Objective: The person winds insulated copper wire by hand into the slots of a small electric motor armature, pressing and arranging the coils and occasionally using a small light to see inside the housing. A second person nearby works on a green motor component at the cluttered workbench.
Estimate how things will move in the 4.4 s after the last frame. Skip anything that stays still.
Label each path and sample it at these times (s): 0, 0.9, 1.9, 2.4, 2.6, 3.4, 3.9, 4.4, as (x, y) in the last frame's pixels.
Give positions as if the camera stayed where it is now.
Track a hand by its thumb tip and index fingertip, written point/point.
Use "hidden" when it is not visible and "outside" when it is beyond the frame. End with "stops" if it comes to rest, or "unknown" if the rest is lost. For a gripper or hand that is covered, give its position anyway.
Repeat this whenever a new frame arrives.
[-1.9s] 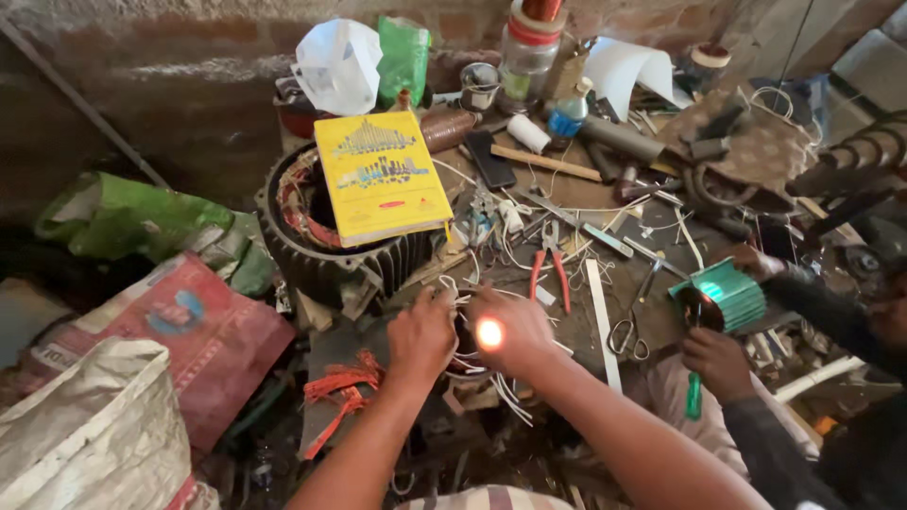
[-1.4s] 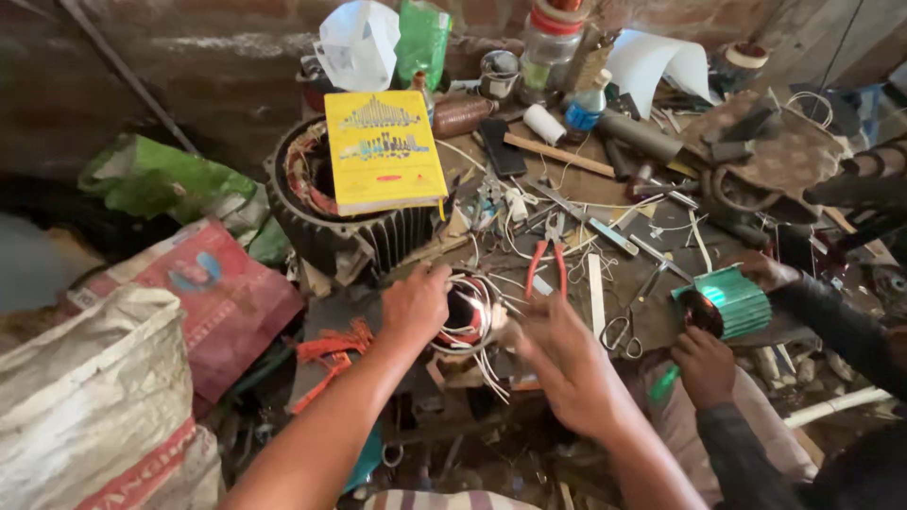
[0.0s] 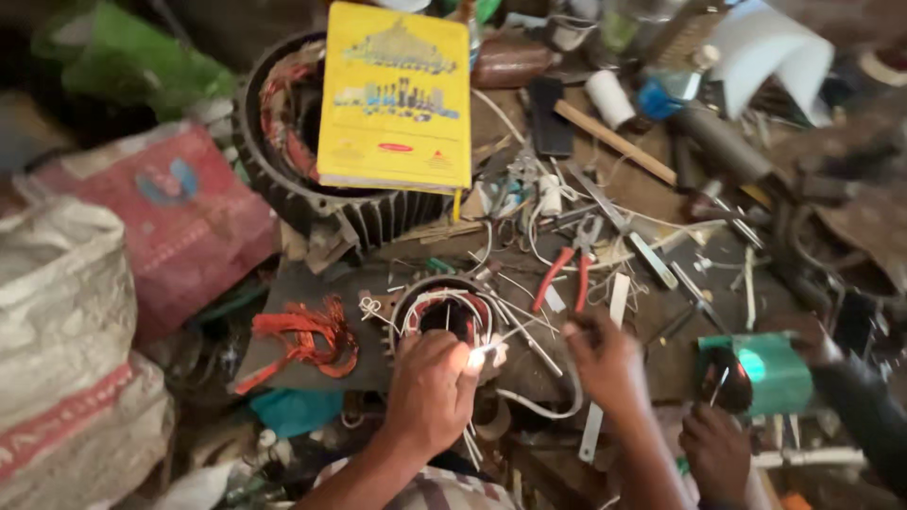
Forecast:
red-headed mallet with steel handle: (536, 344) (598, 348) (596, 319) (643, 312) (630, 310) (571, 309) (536, 321) (586, 356)
white binding string: (448, 315) (448, 315) (448, 315) (448, 315) (448, 315) (448, 315) (448, 315) (506, 291)
left hand: (474, 361)/(460, 367) (490, 373)/(479, 363) (495, 383)/(476, 387) (492, 389)/(471, 390) (492, 389)/(470, 389) (487, 396)/(469, 388) (488, 392)/(474, 377) (540, 258)/(532, 270)
right hand: (566, 329)/(573, 319) (614, 340)/(604, 313) (615, 331)/(596, 310) (608, 332)/(587, 309) (612, 322)/(591, 299) (609, 325)/(590, 298) (601, 347)/(575, 324) (649, 355)/(600, 328)

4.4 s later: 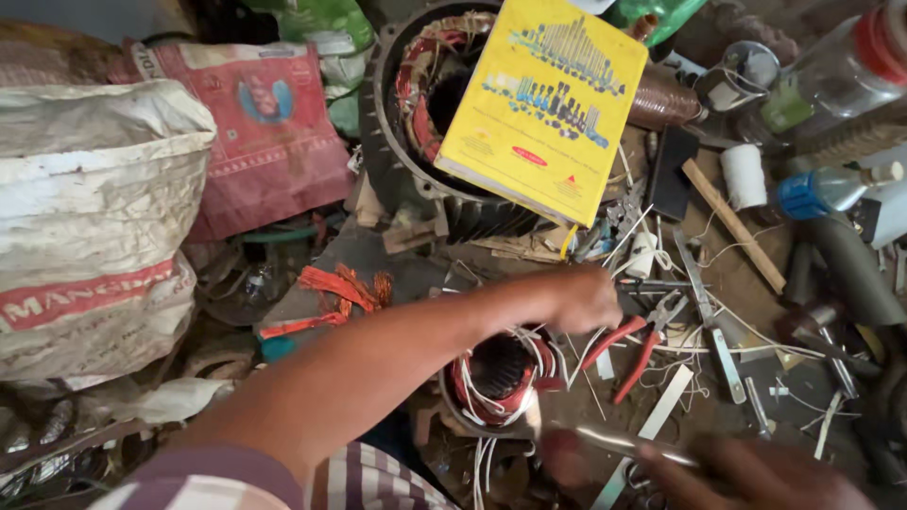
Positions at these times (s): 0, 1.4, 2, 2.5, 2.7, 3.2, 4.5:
red-headed mallet with steel handle: (631, 448) (568, 390) (552, 403) (557, 402) (565, 378) (572, 392) (555, 406)
white binding string: (560, 337) (557, 314) (549, 316) (547, 317) (547, 315) (561, 325) (568, 331)
left hand: (611, 319)/(596, 326) (605, 290)/(601, 294) (604, 290)/(600, 297) (590, 307)/(603, 305) (596, 297)/(587, 300) (616, 304)/(615, 311) (614, 308)/(622, 313)
right hand: (704, 479)/(662, 427) (665, 485)/(596, 407) (645, 430)/(574, 374) (648, 487)/(597, 405) (655, 459)/(591, 382) (674, 461)/(594, 370) (619, 487)/(561, 403)

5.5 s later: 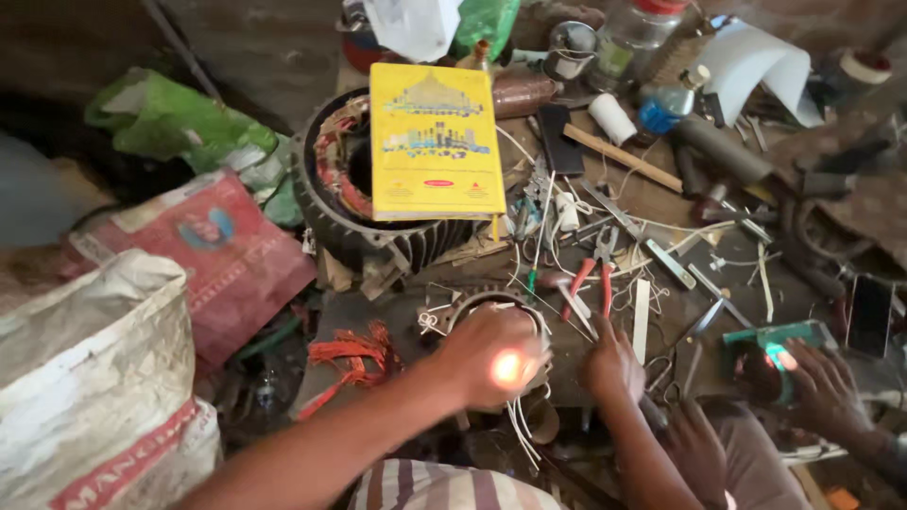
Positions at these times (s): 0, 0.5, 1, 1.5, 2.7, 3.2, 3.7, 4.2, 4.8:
small motor stator with copper windings: (499, 333) (500, 341) (499, 346) (499, 344) (493, 346) (484, 342) stops
red-headed mallet with steel handle: (585, 320) (585, 372) stops
white binding string: (512, 322) (490, 340) (500, 344) (501, 343) (496, 348) (490, 343) (486, 340) (490, 346) (489, 348)
left hand: (536, 365)/(526, 357) (488, 393)/(490, 384) (441, 353)/(441, 338) (476, 326)/(474, 313) (490, 317)/(478, 281) (486, 303)/(492, 279) (493, 290)/(490, 286) (501, 311)/(494, 305) (490, 311)/(493, 307)
right hand: (602, 346)/(601, 312) (513, 413)/(519, 387) (519, 411)/(508, 411) (517, 408)/(510, 414) (520, 396)/(510, 393) (515, 389)/(505, 372) (517, 391)/(509, 393) stops

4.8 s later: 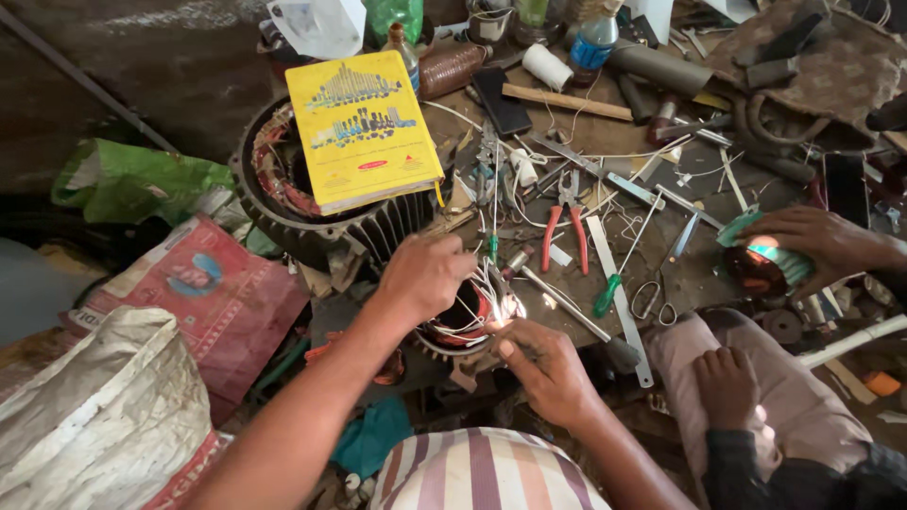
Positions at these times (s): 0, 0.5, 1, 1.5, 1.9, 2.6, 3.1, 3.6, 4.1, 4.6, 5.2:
small motor stator with copper windings: (458, 309) (461, 308) (471, 307) (481, 305) (475, 306) (492, 309) (483, 307) (489, 309) (452, 300) (452, 303) (454, 294)
green-handled screwdriver: (624, 265) (624, 265) (624, 265) (624, 265) (624, 265) (624, 265) (624, 265) (624, 265) (624, 265) (625, 270) (586, 253)
white binding string: (468, 310) (478, 277) (470, 268) (475, 263) (481, 264) (490, 266) (478, 264) (485, 264) (456, 265) stops
left hand: (463, 277)/(466, 272) (463, 271)/(455, 283) (442, 237)/(444, 254) (447, 236)/(453, 255) (452, 234)/(460, 249) (460, 237)/(470, 246) (455, 237)/(465, 245) (462, 236)/(466, 250) (471, 302)/(463, 311) (476, 318)/(465, 327) (492, 318)/(479, 323)
right hand: (501, 343)/(497, 347) (504, 254)/(506, 244) (496, 279)/(497, 268) (506, 274)/(512, 265) (522, 285)/(535, 273) (522, 277)/(534, 277) (516, 283)/(511, 269) (512, 295)/(510, 279) (559, 295)/(561, 276) (597, 309)/(624, 314) (755, 202)/(713, 210)

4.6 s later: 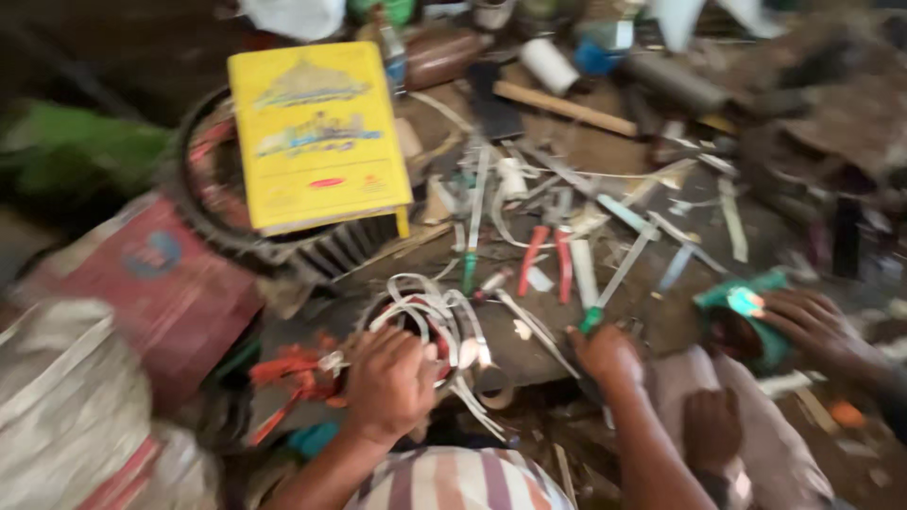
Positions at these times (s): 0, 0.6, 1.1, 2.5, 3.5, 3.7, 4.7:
green-handled screwdriver: (607, 295) (566, 287) (501, 274) (448, 226) (443, 374) (480, 310) (514, 398)
left hand: (435, 356)/(422, 364) (452, 360)/(437, 363) (466, 367)/(444, 366) (462, 363)/(443, 365) (466, 373)/(445, 366) (464, 368)/(445, 363) (457, 361)/(441, 363)
right hand: (572, 332)/(601, 339) (753, 282)/(705, 280) (590, 237)/(583, 259) (458, 202)/(462, 257) (453, 367)/(443, 344) (490, 326)/(471, 330) (525, 389)/(496, 369)

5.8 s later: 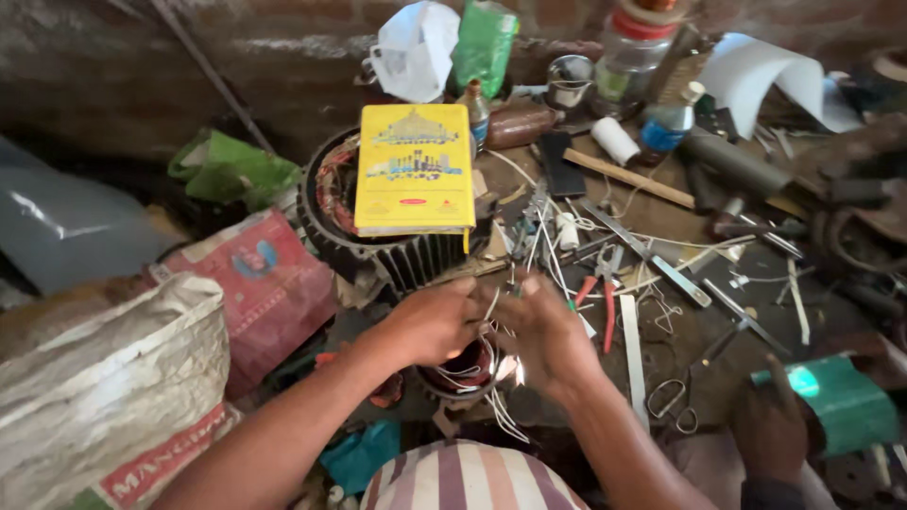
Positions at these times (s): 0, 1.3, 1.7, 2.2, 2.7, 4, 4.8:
small motor stator with copper windings: (458, 361) (460, 346) (466, 345) (470, 346) (464, 348) stops
white binding string: (492, 305) (570, 502) outside (576, 341) (499, 340) (502, 387) (486, 347)
left hand: (481, 327)/(476, 324) (441, 353)/(445, 361) (438, 326)/(444, 349) (441, 329)/(450, 350) (439, 335)/(444, 357) (451, 359)/(464, 356) (460, 367)/(450, 378)
right hand: (543, 287)/(522, 274) (707, 396)/(702, 382) (689, 366)/(686, 356) (639, 375)/(630, 356) (532, 450)/(541, 430) (564, 462)/(551, 471) (501, 396)/(491, 377)

